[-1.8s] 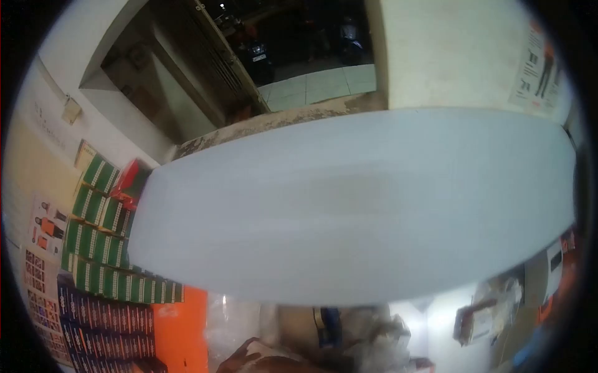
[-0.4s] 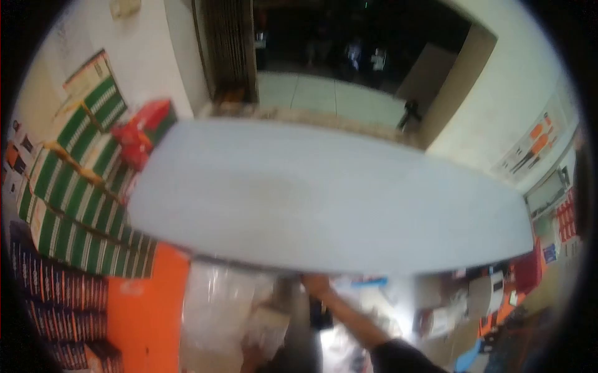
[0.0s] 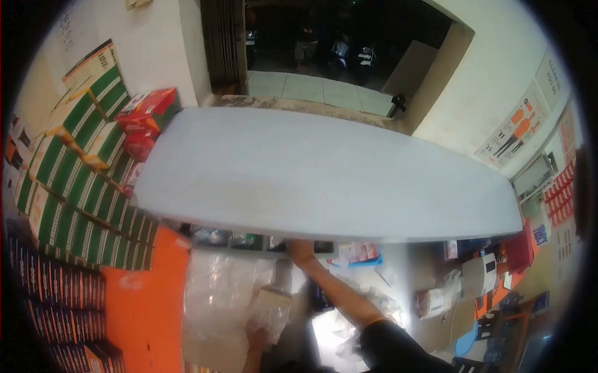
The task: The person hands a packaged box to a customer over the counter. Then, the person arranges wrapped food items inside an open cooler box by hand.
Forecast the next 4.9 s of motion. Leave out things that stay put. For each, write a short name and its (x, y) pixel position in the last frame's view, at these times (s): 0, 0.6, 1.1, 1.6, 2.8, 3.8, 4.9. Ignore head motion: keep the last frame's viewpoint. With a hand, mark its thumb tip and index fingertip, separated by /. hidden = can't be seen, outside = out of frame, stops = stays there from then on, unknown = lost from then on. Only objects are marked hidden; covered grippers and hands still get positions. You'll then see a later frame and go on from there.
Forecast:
food box in clear plastic bag: (269, 312) (271, 314) (290, 359) (285, 354) (282, 358) (275, 354) (291, 106)
left hand: (267, 322)/(262, 315) (271, 318)/(264, 313) (280, 347)/(275, 338) (267, 339)/(264, 338) (276, 343)/(276, 340) (281, 343)/(279, 341) (257, 104)/(243, 90)
right hand: (291, 247)/(292, 241) (292, 241)/(292, 239) (287, 338)/(281, 333) (282, 344)/(281, 336) (283, 337)/(280, 334) (285, 339)/(284, 336) (340, 115)/(341, 98)

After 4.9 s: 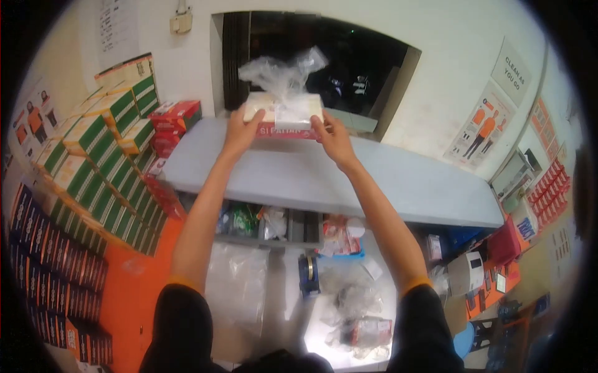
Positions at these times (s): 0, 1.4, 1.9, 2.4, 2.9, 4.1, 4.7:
food box in clear plastic bag: (283, 115) (412, 143) hidden hidden hidden hidden hidden
left hand: (262, 112)/(252, 104) (364, 370)/(376, 359) (392, 360)/(398, 355) (444, 364)/(446, 360) unknown
right hand: (313, 118)/(315, 109) outside outside outside unknown

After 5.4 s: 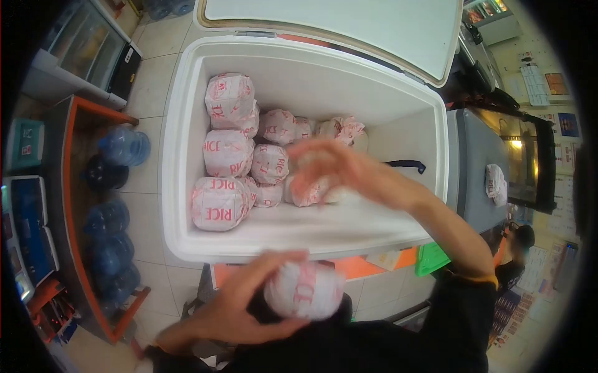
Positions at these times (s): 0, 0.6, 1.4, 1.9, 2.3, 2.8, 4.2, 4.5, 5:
paper-wrapped rice ball: (303, 133) (308, 136) (293, 145) (290, 145) (302, 164) (292, 163) (294, 155) stops
paper-wrapped rice ball: (304, 289) (272, 168) (265, 156) (264, 156) (269, 157) (269, 157) stops
paper-wrapped rice ball: (304, 190) (298, 188) (304, 189) (304, 189) (304, 189) (304, 189) (304, 189) (301, 185) (311, 147)
left hand: (301, 318)/(302, 256) (271, 168)/(286, 155) (269, 192)/(278, 182) (264, 196)/(272, 179) (262, 198)/(272, 183) (270, 198)/(278, 184) (226, 219)/(238, 207) stops
right hand: (334, 175)/(297, 154) (285, 210)/(292, 195) (312, 171)/(303, 169) (314, 169)/(297, 163) (317, 167)/(306, 154) (302, 163)/(285, 151) (297, 152)/(301, 137) (302, 187)/(292, 164) (311, 153)/(307, 141)

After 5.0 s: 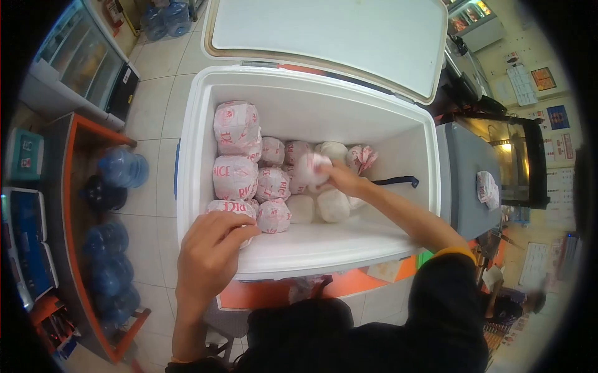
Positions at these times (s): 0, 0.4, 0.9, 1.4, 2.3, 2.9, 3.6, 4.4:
paper-wrapped rice ball: (311, 170) (296, 144) (298, 150) (300, 156) stops
paper-wrapped rice ball: (361, 159) (361, 159) (361, 159) (359, 158) (279, 150) hidden hidden hidden
paper-wrapped rice ball: hidden hidden hidden hidden hidden (460, 235) (460, 235) (452, 287)
paper-wrapped rice ball: hidden hidden hidden hidden hidden (459, 225) (459, 225) (437, 210)
left hand: (240, 236)/(250, 230) (236, 236)/(250, 229) (238, 236)/(252, 228) (239, 237)/(253, 227) (276, 149)/(279, 144) (292, 155)/(296, 147) (473, 286)/(475, 275) (442, 208)/(438, 205)
right hand: (311, 175)/(307, 164) (286, 134)/(288, 135) (287, 142)/(286, 137) (353, 167)/(353, 145) (283, 169)/(285, 160) (419, 277)/(406, 260) (445, 278)/(449, 271) (456, 287)/(454, 279)

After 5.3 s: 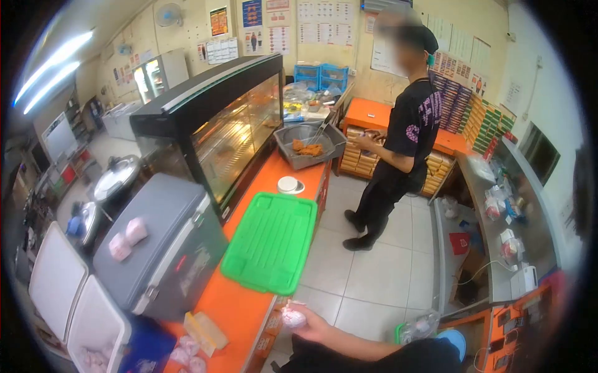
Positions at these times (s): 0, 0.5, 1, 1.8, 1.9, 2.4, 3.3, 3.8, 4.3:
paper-wrapped rice ball: (293, 317) (193, 346) (85, 337) (132, 358) (134, 359) (129, 359) stops
paper-wrapped rice ball: (213, 349) outside outside outside outside (89, 355) (112, 345) (98, 342) (100, 348)
left hand: outside/(235, 371) outside outside outside unknown
right hand: (292, 303)/(287, 301) (200, 339)/(190, 336) (85, 343)/(85, 331) (128, 352)/(129, 348) (132, 354)/(131, 350) (130, 356)/(127, 349) (138, 364)/(124, 355) (100, 346)/(87, 336) (95, 345)/(92, 334)

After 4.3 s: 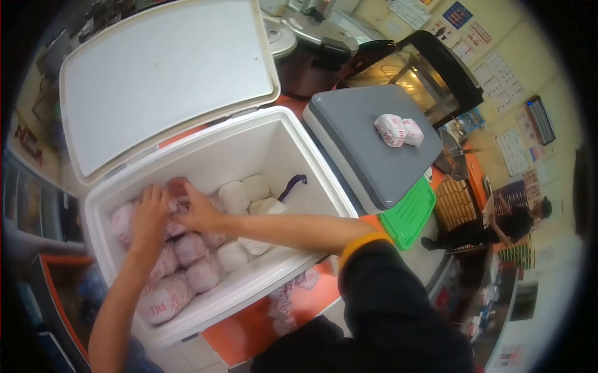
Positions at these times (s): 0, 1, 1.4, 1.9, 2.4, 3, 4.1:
paper-wrapped rice ball: (214, 239) (214, 239) (194, 243) (184, 250) (183, 250) (183, 250) hidden
paper-wrapped rice ball: (176, 214) (160, 209) (157, 207) (155, 205) (155, 204) (157, 205) (161, 209)
left hand: (162, 219)/(167, 194) (175, 229)/(180, 210) (178, 224)/(178, 215) (178, 238)/(179, 228) (174, 233)/(187, 231) (176, 235)/(186, 230) (191, 250)/(190, 238)
right hand: (174, 208)/(174, 185) (198, 225)/(197, 197) (196, 252)/(192, 228) (190, 242)/(187, 227) (218, 242)/(208, 218) (200, 276)/(200, 256) (211, 223)/(197, 204)

